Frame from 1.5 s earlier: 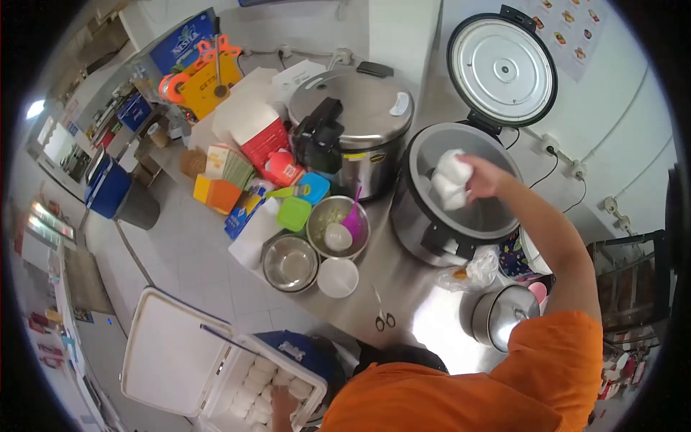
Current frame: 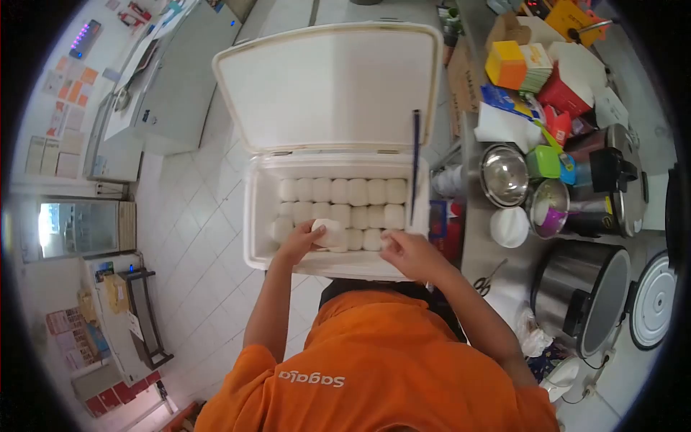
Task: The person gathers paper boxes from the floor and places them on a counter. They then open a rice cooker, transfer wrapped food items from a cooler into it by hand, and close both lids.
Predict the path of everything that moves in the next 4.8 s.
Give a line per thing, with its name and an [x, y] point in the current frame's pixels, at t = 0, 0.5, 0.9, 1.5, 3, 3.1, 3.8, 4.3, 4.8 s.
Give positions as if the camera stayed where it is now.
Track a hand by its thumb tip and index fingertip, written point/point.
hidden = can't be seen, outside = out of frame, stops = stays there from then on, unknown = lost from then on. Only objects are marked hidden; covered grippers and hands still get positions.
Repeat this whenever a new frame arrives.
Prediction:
white wrapped food bundle: [328, 233] [258, 258] [258, 251] [365, 245] [577, 316] [581, 314] hidden hidden hidden
white wrapped food bundle: hidden [345, 215] [311, 216] [392, 270] [594, 277] [594, 277] hidden hidden hidden
left hand: [324, 225]/[329, 226] [255, 263]/[262, 251] [258, 253]/[261, 244] [358, 236]/[358, 225] [425, 241]/[418, 232] [423, 246]/[416, 237] [339, 224]/[335, 220] [361, 179]/[357, 190] [337, 242]/[333, 226]
right hand: [383, 254]/[386, 238] [328, 206]/[348, 211] [293, 221]/[316, 213] [397, 285]/[381, 252] [582, 321]/[579, 311] [586, 318]/[582, 309] [591, 284]/[590, 282] [587, 257]/[586, 243] [379, 221]/[381, 218]

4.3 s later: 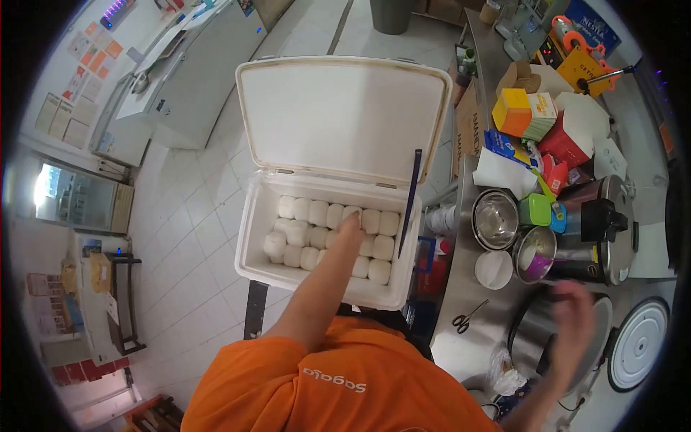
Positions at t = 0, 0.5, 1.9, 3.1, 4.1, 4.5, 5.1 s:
white wrapped food bundle: hidden [325, 258] [562, 377] [519, 315] [599, 340] [568, 343] hidden
white wrapped food bundle: hidden hidden [575, 376] [588, 321] hidden hidden hidden
left hand: [357, 207]/[352, 216] [326, 264]/[324, 248] [557, 389]/[569, 362] [522, 329]/[516, 300] [576, 345]/[583, 325] [370, 238]/[366, 236] [334, 224]/[340, 214]
right hand: [561, 303]/[562, 289] [369, 250]/[371, 247] [578, 408]/[586, 376] [596, 316]/[586, 315] [591, 347]/[602, 328] [582, 320]/[585, 313] [356, 229]/[358, 218]

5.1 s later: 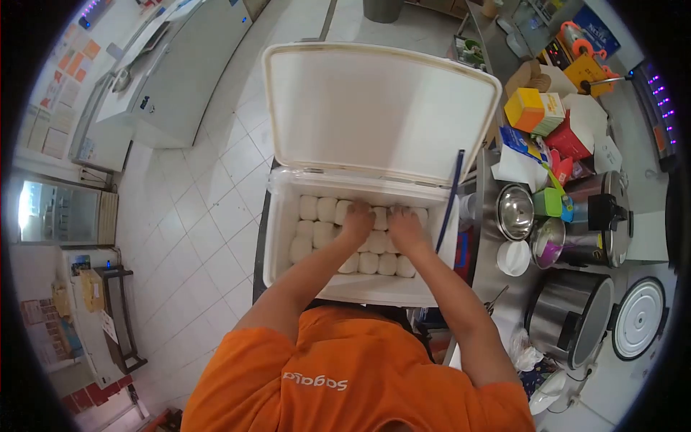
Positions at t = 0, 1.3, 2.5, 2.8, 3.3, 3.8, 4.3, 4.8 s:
white wrapped food bundle: hidden [409, 274] [585, 313] [574, 314] [585, 320] hidden hidden hidden
white wrapped food bundle: hidden hidden hidden [558, 292] [598, 309] [612, 322] hidden hidden
left hand: [363, 223]/[369, 213] [311, 256]/[323, 243] [376, 269]/[373, 256] [565, 293]/[557, 280] [604, 317]/[597, 293] [601, 325]/[604, 303] [468, 279]/[466, 271] [423, 216]/[406, 209]
right hand: [392, 228]/[392, 216] [416, 290]/[412, 269] [586, 317]/[587, 314] [575, 316]/[580, 307] [582, 323]/[590, 310] [607, 330]/[616, 311] [564, 329]/[563, 322] [551, 312]/[557, 297]

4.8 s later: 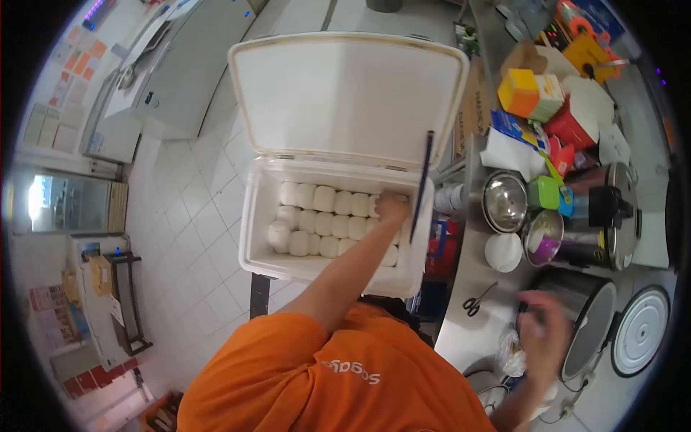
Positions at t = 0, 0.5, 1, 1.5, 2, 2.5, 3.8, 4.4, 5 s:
white wrapped food bundle: hidden [305, 237] [276, 240] [278, 239] [287, 233] [500, 304] [572, 350] hidden hidden
white wrapped food bundle: hidden hidden hidden [335, 228] [339, 220] [514, 337] hidden hidden hidden
left hand: [403, 204]/[386, 196] [307, 248]/[303, 234] [277, 252]/[279, 236] [280, 251]/[281, 235] [291, 240]/[285, 228] [487, 310]/[499, 284] [491, 313]/[495, 300] [366, 230]/[363, 227] [362, 192]/[361, 210]
right hand: [519, 318]/[529, 301] [355, 226]/[353, 216] [349, 231]/[344, 212] [329, 227]/[340, 228] [339, 212]/[337, 215] [526, 345]/[522, 307] [573, 353]/[569, 345] [604, 324]/[610, 312] [370, 254]/[370, 246]

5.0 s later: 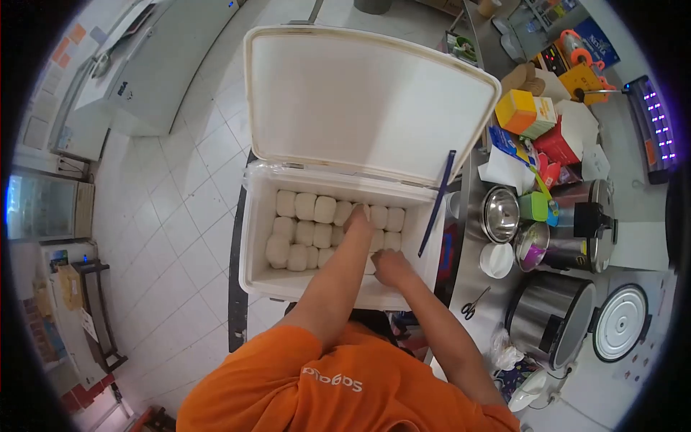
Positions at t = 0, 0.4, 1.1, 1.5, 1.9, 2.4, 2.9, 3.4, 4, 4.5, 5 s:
white wrapped food bundle: hidden [352, 216] [298, 267] [304, 262] [351, 259] [540, 318] [596, 337] [587, 332] hidden hidden hidden
white wrapped food bundle: hidden hidden [339, 264] [447, 286] [586, 333] [568, 334] hidden hidden hidden hidden hidden
left hand: [363, 202]/[359, 220] [360, 225]/[342, 219] [304, 275]/[297, 257] [306, 271]/[304, 246] [360, 275]/[345, 242] [544, 324]/[538, 314] [598, 342]/[604, 323] [589, 335]/[591, 321] [502, 322]/[501, 317] [338, 246]/[346, 237] [334, 265]/[339, 255]
right hand: [380, 268]/[377, 260] [360, 245]/[355, 237] [336, 274]/[341, 262] [444, 307]/[447, 283] [588, 332]/[585, 329] [569, 338]/[568, 332] [591, 339]/[595, 323] [566, 346]/[570, 332] [552, 338]/[552, 336] [405, 278]/[401, 266] [379, 250]/[386, 241]

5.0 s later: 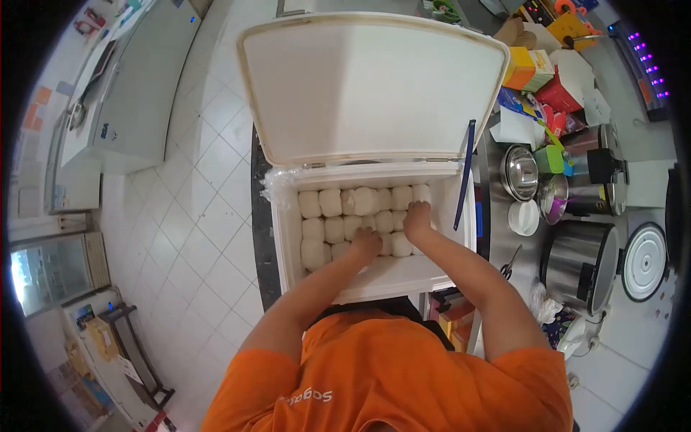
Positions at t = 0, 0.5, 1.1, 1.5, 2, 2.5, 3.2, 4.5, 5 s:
white wrapped food bundle: [365, 201] [376, 197] [374, 213] [519, 233] [619, 251] [616, 238] hidden hidden hidden
white wrapped food bundle: hidden [388, 250] [614, 277] [602, 253] [602, 256] [602, 258] hidden hidden hidden
left hand: [370, 255]/[373, 244] [385, 194]/[371, 200] [392, 228]/[382, 212] [548, 239]/[532, 218] [631, 259]/[624, 246] [626, 243]/[621, 238] [626, 315]/[632, 278] [349, 195]/[341, 204] [349, 202]/[338, 204]
right hand: [411, 230]/[416, 220] [387, 260]/[392, 247] [627, 291]/[623, 275] [609, 253]/[605, 256] [622, 263]/[624, 246] [590, 245]/[596, 232] [622, 244]/[622, 235] [406, 189]/[404, 196] [409, 199]/[404, 202]

